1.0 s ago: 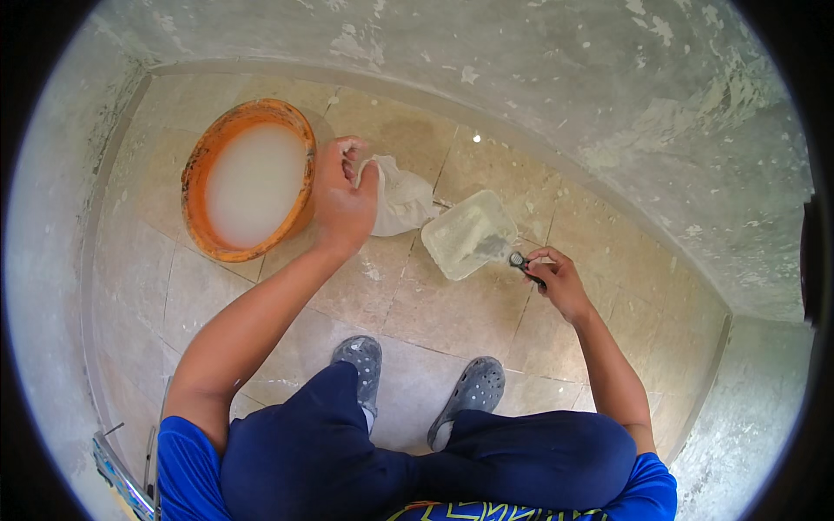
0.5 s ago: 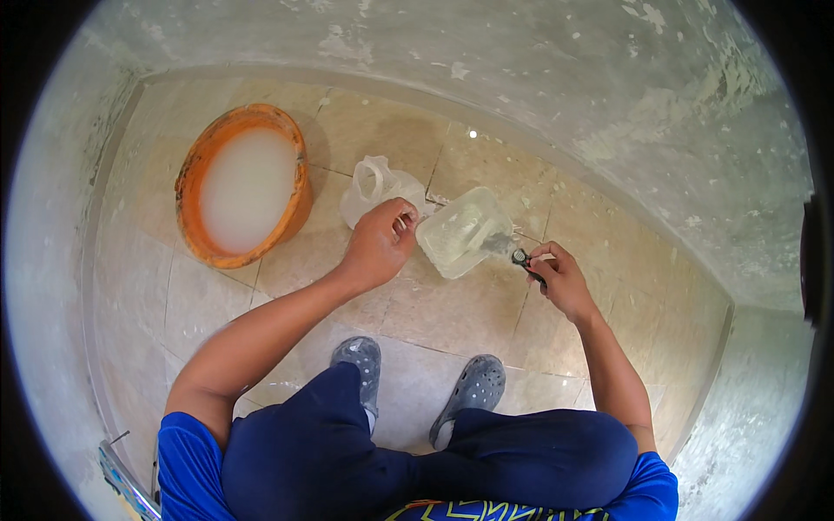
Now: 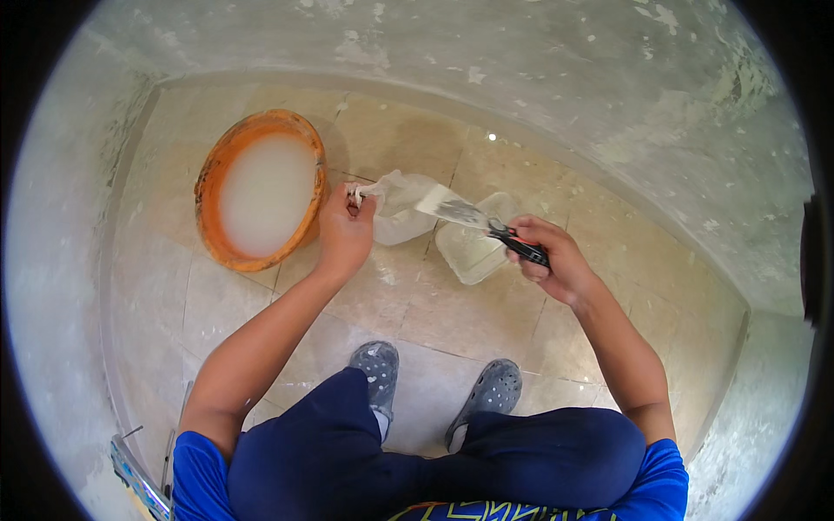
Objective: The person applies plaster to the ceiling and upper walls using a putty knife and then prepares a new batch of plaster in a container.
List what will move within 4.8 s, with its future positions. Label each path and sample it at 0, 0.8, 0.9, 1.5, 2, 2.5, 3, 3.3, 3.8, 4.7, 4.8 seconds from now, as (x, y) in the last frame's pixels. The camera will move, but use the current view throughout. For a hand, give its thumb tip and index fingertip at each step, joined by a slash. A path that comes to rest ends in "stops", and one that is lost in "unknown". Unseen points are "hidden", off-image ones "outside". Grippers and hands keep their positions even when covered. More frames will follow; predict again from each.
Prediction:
putty knife with black handle: (485, 224) (398, 215) (399, 211) (416, 230) (470, 244) (517, 276) (517, 275) (506, 274) (511, 242) (497, 240) (491, 246)
left hand: (374, 200)/(367, 194) (368, 207)/(370, 204) (375, 212)/(375, 211) (349, 198)/(343, 188) (350, 175)/(350, 171) (424, 212)/(426, 194) unknown
right hand: (524, 231)/(514, 230) (412, 218)/(416, 215) (404, 213)/(410, 211) (431, 241)/(432, 236) (502, 266)/(500, 257) (535, 294)/(535, 289) (536, 288)/(537, 283) (523, 286)/(525, 283) (534, 266)/(527, 243) (515, 267)/(505, 245) (511, 273)/(501, 252)

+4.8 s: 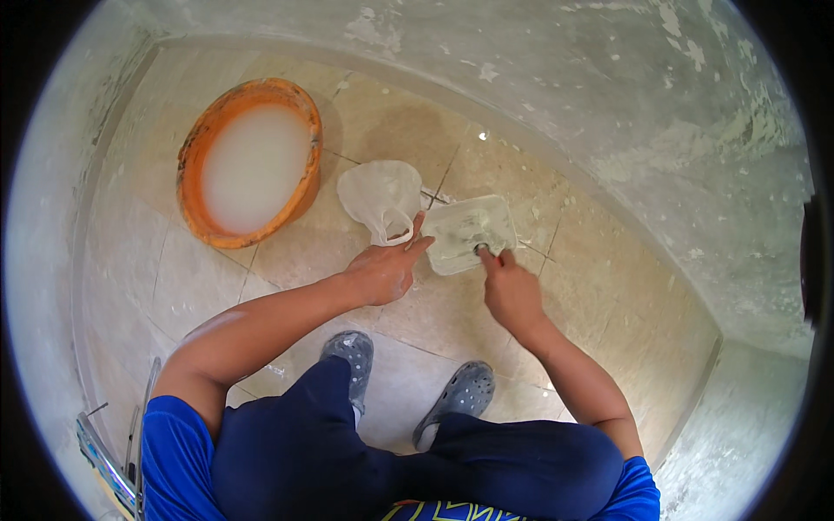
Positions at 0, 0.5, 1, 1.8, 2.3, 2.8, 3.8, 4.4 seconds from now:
putty knife with black handle: (478, 246) (477, 266) (465, 257) (487, 261) (482, 264) (452, 207) (396, 205) (382, 218)
left hand: (405, 275)/(429, 237) (403, 277)/(426, 239) (401, 272)/(422, 229) (337, 207)/(345, 189) (336, 187)/(356, 177) (322, 205)/(336, 187) (336, 214)/(356, 175) (340, 219)/(357, 184)
right hand: (496, 276)/(488, 253) (496, 296)/(490, 277) (479, 285)/(475, 270) (510, 286)/(502, 272) (504, 288)/(496, 272) (484, 226)/(476, 223) (406, 214)/(407, 216) (398, 228)/(399, 233)

